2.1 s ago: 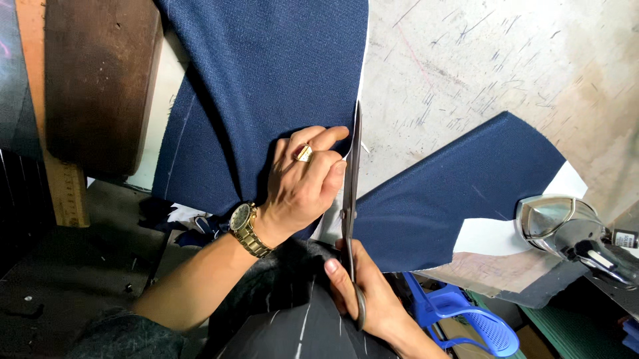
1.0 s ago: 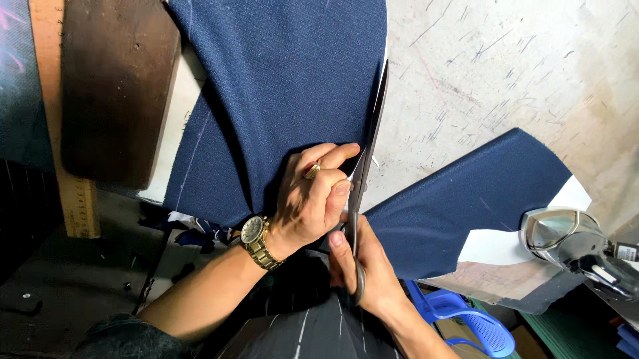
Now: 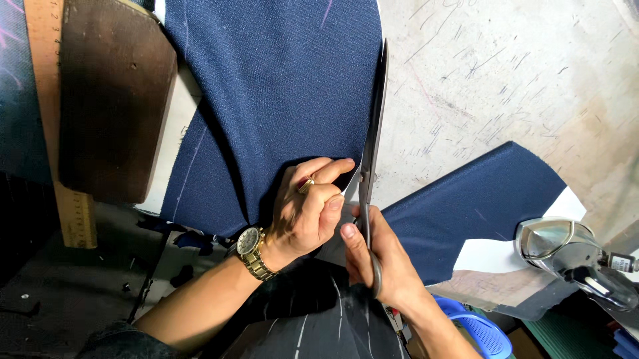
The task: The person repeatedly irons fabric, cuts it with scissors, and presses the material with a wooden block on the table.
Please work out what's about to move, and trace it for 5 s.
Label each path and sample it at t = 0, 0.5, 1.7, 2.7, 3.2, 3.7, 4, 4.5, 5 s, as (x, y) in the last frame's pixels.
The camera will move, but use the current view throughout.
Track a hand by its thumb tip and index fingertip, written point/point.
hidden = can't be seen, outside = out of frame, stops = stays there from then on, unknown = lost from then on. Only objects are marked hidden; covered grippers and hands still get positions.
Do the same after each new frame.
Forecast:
large metal tailor's scissors: (366, 175) (407, 201) (417, 286) (334, 221) (337, 218) (356, 214) (362, 209) (367, 189) (386, 181)
rounded navy fabric piece with thin white edge: (275, 112) (275, 112) (275, 112) (251, 149) (243, 152) stops
left hand: (336, 202)/(334, 196) (342, 208)/(337, 175) (246, 291)/(234, 286) (301, 204)/(304, 207) (304, 201)/(306, 203) (303, 201)/(307, 202) (302, 200)/(306, 200) stops
right hand: (345, 230)/(345, 221) (394, 268)/(383, 253) (411, 328)/(416, 326) (325, 279)/(323, 260) (324, 271)/(324, 256) (353, 267)/(355, 259) (365, 264)/(361, 246) (368, 246)/(372, 234) (401, 239)/(399, 229)

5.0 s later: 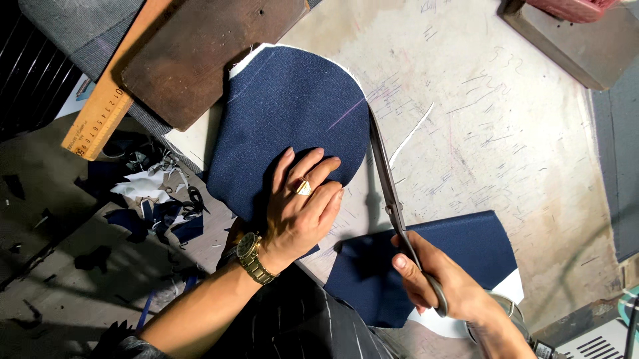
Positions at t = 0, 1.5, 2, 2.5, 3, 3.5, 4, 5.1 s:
large metal tailor's scissors: (394, 207) (423, 171) (428, 198) (349, 222) (324, 222) (310, 220) (318, 224) (315, 226)
steam iron with black handle: (504, 327) (504, 327) (504, 327) (504, 327) (497, 330) outside (477, 323) (470, 332)
rounded navy fabric piece with thin white edge: (287, 132) (287, 132) (291, 146) (283, 160) stops
left hand: (339, 187)/(338, 190) (341, 186)/(340, 189) (328, 206)/(328, 216) (352, 243)/(353, 227) (333, 236)/(334, 217) (320, 222)/(318, 200) (326, 230)/(326, 209) (320, 213)/(333, 206)
right hand: (396, 260)/(389, 255) (436, 227)/(441, 228) (441, 283)/(424, 251) (328, 279)/(343, 243) outside/(535, 355) outside (491, 358)/outside (339, 312)/(344, 293)

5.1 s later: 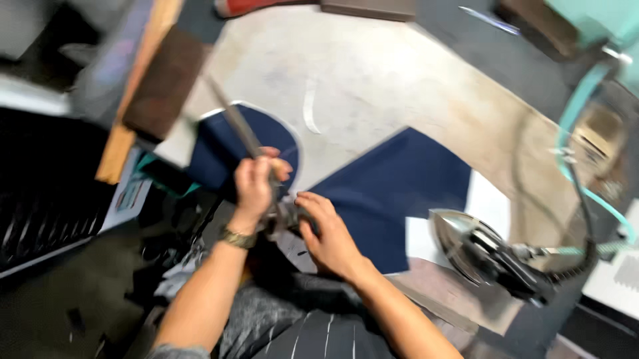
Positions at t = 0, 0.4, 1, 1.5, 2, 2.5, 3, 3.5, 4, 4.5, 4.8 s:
large metal tailor's scissors: (260, 160) (238, 149) (329, 198) (309, 179) (313, 178) (325, 170) (323, 159) (325, 152) (321, 141) (313, 130) (308, 126)
left hand: (265, 157)/(277, 154) (245, 151)/(258, 146) (289, 173)/(281, 155) (275, 148)/(279, 150) (275, 150)/(278, 150) (273, 149)/(279, 149) stops
right hand: (304, 220)/(298, 199) (268, 201)/(266, 180) (347, 231)/(357, 251) (323, 217)/(325, 224) (325, 215)/(329, 221) (342, 205)/(350, 210) (341, 194)/(351, 199) (349, 183)/(354, 184) (345, 170)/(352, 171) (339, 160)/(347, 160) (335, 158)/(342, 155)

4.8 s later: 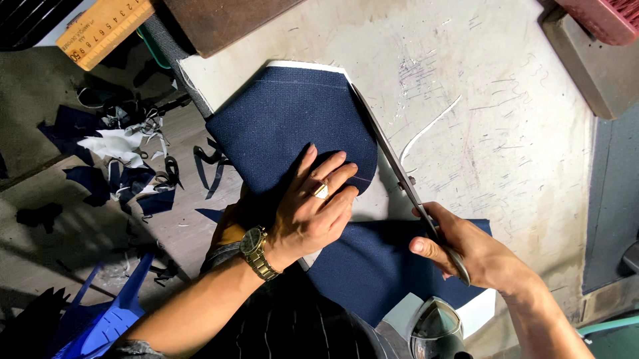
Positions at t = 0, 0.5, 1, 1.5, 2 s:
large metal tailor's scissors: (406, 183) (405, 168) (400, 165) (512, 149) (513, 157)
rounded navy fabric piece with thin white edge: (293, 134) (293, 134) (293, 134) (293, 134) (288, 152)
left hand: (344, 192)/(354, 191) (346, 191)/(354, 192) (350, 191)/(355, 191) (347, 205)/(350, 205) (304, 59)/outside
right hand: (411, 246)/(410, 229) (415, 235)/(411, 209) (405, 234)/(408, 213) (475, 212)/(513, 181) (334, 166)/(333, 169)

